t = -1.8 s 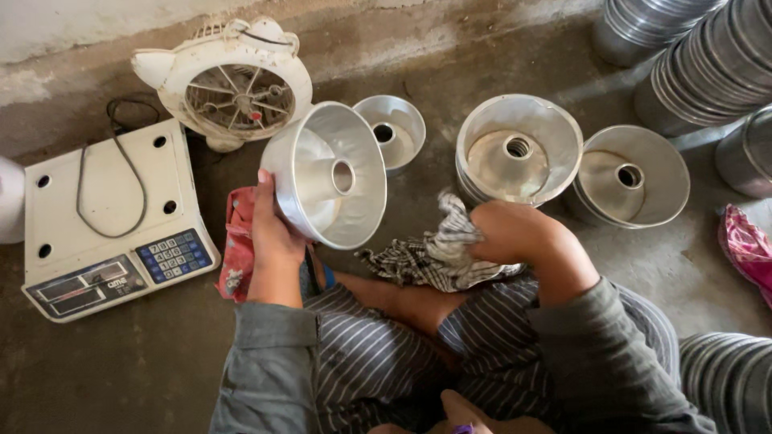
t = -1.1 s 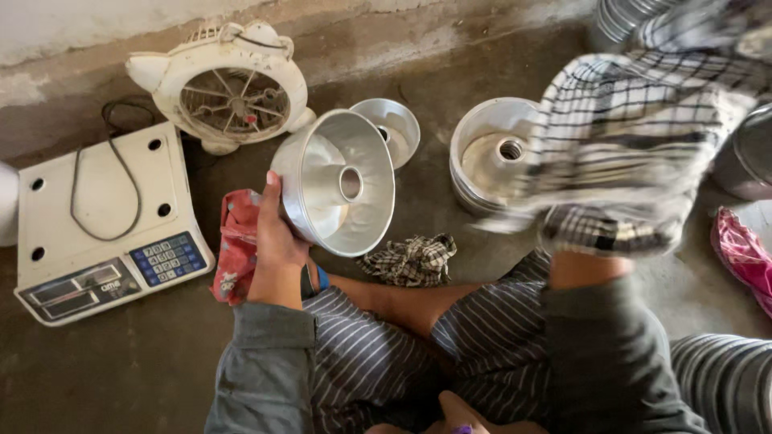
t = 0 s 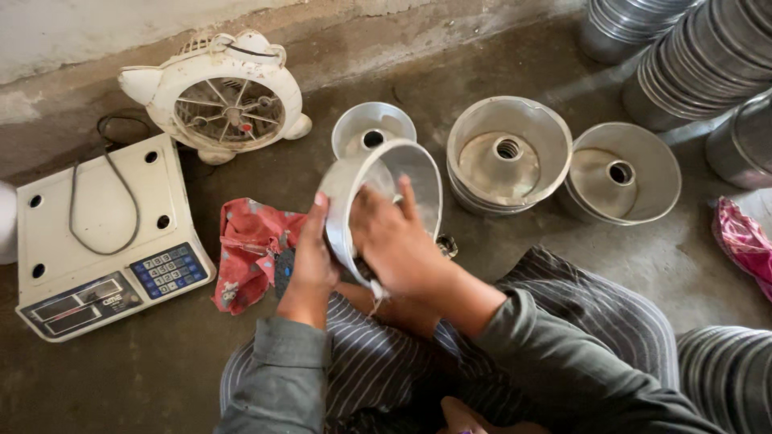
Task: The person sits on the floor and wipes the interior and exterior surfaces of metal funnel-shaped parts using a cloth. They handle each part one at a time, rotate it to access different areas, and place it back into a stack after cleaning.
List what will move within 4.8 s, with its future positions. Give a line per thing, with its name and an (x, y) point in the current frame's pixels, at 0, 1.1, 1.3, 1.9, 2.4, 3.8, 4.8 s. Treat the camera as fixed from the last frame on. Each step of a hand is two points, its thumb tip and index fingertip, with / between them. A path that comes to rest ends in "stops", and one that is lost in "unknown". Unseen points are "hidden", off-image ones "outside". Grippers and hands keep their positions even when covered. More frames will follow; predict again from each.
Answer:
black-and-white checkered cloth: (372, 280) (423, 275) (411, 287) (366, 169) (431, 219) (369, 229) (365, 226)
aluminium tube cake pan: (380, 207) (402, 210) (377, 214) (395, 223) (380, 223) (367, 211) (349, 213)
left hand: (320, 197)/(351, 188) (358, 204)/(397, 206) (344, 205)/(368, 200) (377, 239)/(381, 213) (355, 221)/(372, 205) (294, 199)/(335, 184) (267, 182)/(307, 188)
right hand: (363, 248)/(351, 206) (399, 235)/(393, 200) (374, 251)/(364, 212) (377, 245)/(377, 216) (379, 240)/(371, 210) (398, 204)/(386, 173) (412, 242)/(399, 221)

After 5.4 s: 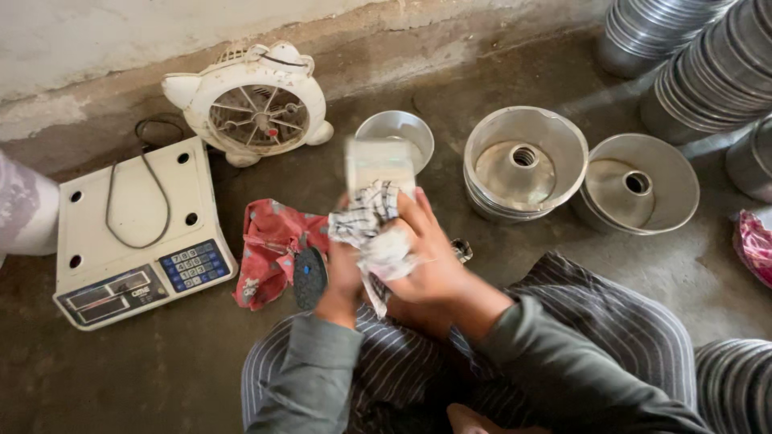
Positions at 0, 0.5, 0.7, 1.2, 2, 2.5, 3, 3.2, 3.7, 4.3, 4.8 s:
black-and-white checkered cloth: (374, 229) (417, 196) (409, 185) (409, 224) (416, 264) (466, 220) (451, 364) (527, 344) (636, 132) (581, 205) (555, 201)
aluminium tube cake pan: (381, 187) (411, 229) (404, 235) (346, 187) (380, 237) (391, 214) outside outside outside stops
aluminium tube cake pan: (526, 159) (526, 159) (526, 159) (526, 159) (526, 159) (526, 159) (526, 159) (526, 159) (526, 159) (502, 158) (505, 153)
left hand: (340, 208)/(355, 192) (400, 231)/(406, 237) (378, 231)/(383, 244) (303, 210)/(345, 189) (333, 230)/(357, 221) (372, 231)/(383, 217) (715, 376)/(722, 375) (761, 425)/(745, 423) (615, 219)/(620, 194) (443, 166)/(435, 161) (446, 158)/(435, 151)
right hand: (392, 258)/(396, 221) (426, 219)/(429, 178) (427, 200)/(425, 171) (394, 237)/(409, 194) (414, 266)/(396, 251) (486, 220)/(484, 212) outside/(468, 379) (569, 414)/(535, 341) (658, 149)/(661, 135) (576, 176)/(602, 167) (544, 169)/(558, 167)

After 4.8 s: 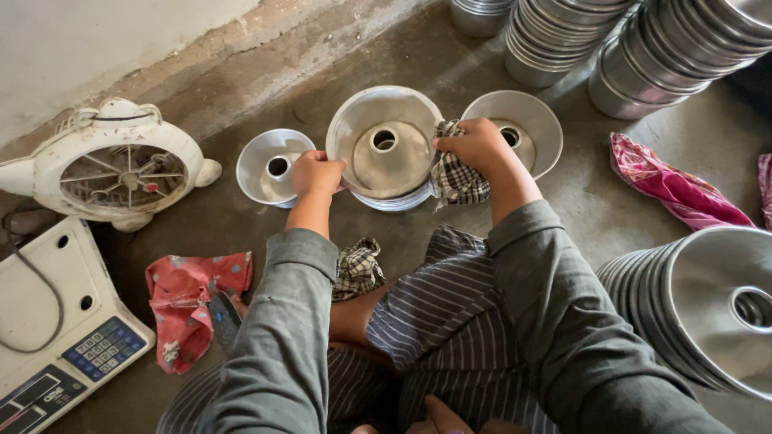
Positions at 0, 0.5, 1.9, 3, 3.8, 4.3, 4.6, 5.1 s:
black-and-white checkered cloth: (456, 171) (473, 170) (477, 181) stops
aluminium tube cake pan: (385, 142) (393, 121) (395, 140) (396, 144) (396, 148) (395, 150) stops
left hand: (346, 159)/(335, 155) (307, 137)/(325, 150) (329, 150)/(339, 161) (331, 153)/(340, 160) (333, 158)/(341, 163) (337, 165)/(343, 166) stops
right hand: (435, 144)/(450, 138) (456, 149)/(460, 121) (460, 162)/(456, 135) (458, 168)/(454, 141) (459, 172)/(455, 145) stops

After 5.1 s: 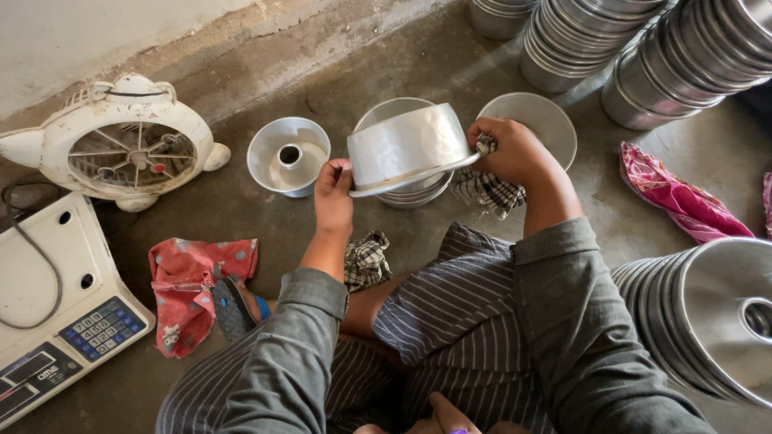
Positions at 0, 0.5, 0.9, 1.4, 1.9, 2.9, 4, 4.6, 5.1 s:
black-and-white checkered cloth: (489, 187) (489, 187) (488, 187) (480, 179) (409, 180) (327, 267) (336, 235) (319, 224) (353, 240)
aluminium tube cake pan: (410, 149) (409, 150) (410, 150) (409, 136) (307, 169) (307, 180) (317, 170) (304, 203) (332, 211)
left hand: (347, 159)/(353, 160) (347, 159)/(353, 161) (348, 158)/(353, 158) (347, 156)/(350, 151) (243, 190)/(279, 167) (267, 194)/(284, 184) (296, 208)/(308, 194) (242, 203)/(272, 189) (319, 213)/(325, 210)
right hand: (472, 168)/(472, 147) (474, 168)/(471, 146) (473, 168)/(471, 146) (466, 149)/(471, 127) (407, 140)/(406, 128) (321, 249)/(311, 215) (331, 208)/(327, 178) (325, 242)/(318, 223) (324, 216)/(319, 191)

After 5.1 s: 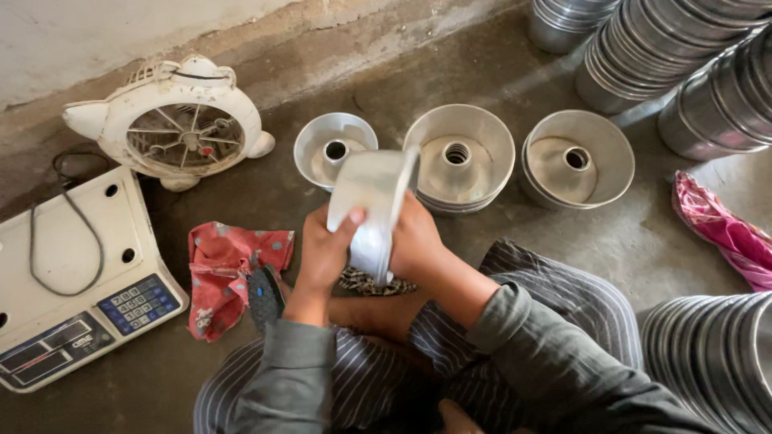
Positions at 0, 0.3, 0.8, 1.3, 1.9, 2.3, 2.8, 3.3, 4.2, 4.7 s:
black-and-white checkered cloth: (386, 242) (405, 253) (388, 169) (403, 280) (468, 161) (389, 222) (422, 209) (418, 143) (421, 150) (458, 191)
aluminium tube cake pan: (374, 211) (372, 214) (363, 194) (375, 187) (380, 180) (353, 177) (369, 185) (406, 211) (378, 200) (380, 168)
left hand: (362, 212)/(366, 210) (315, 230)/(329, 207) (306, 202)/(334, 192) (346, 206)/(354, 202) (294, 179)/(321, 163) (294, 193)/(321, 215) (305, 192)/(337, 203) (368, 215)/(372, 232) (380, 229)/(392, 217) (391, 241)/(399, 214)
right hand: (366, 216)/(363, 190) (391, 201)/(380, 196) (383, 220)/(378, 177) (373, 256)/(365, 207) (452, 142)/(442, 150) (403, 221)/(393, 193) (419, 192)/(406, 183) (438, 143)/(421, 143) (425, 191)/(424, 183) (462, 186)/(449, 182)

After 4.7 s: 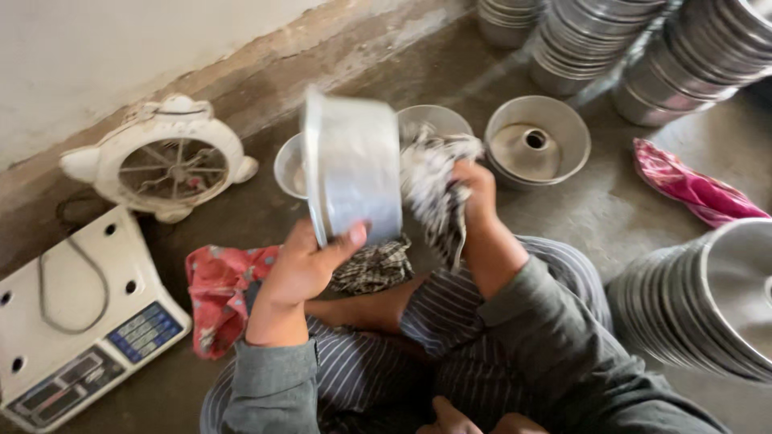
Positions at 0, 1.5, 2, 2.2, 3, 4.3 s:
black-and-white checkered cloth: (437, 187) (498, 157) (476, 169) (471, 170) (473, 199) (465, 191)
aluminium tube cake pan: (352, 171) (759, 301) stops
aluminium tube cake pan: (434, 127) (418, 156) (414, 168) (411, 168) (404, 183) (388, 172)
left hand: (368, 234)/(374, 210) (387, 177)/(370, 171) (371, 186)/(365, 187) (365, 185)/(358, 188) (372, 203)/(349, 193) (309, 195)/(324, 203)
right hand: (439, 182)/(427, 180) (493, 151)/(510, 133) (460, 173)/(479, 159) (454, 173)/(474, 155) (453, 176)/(463, 168) (447, 176)/(455, 156)

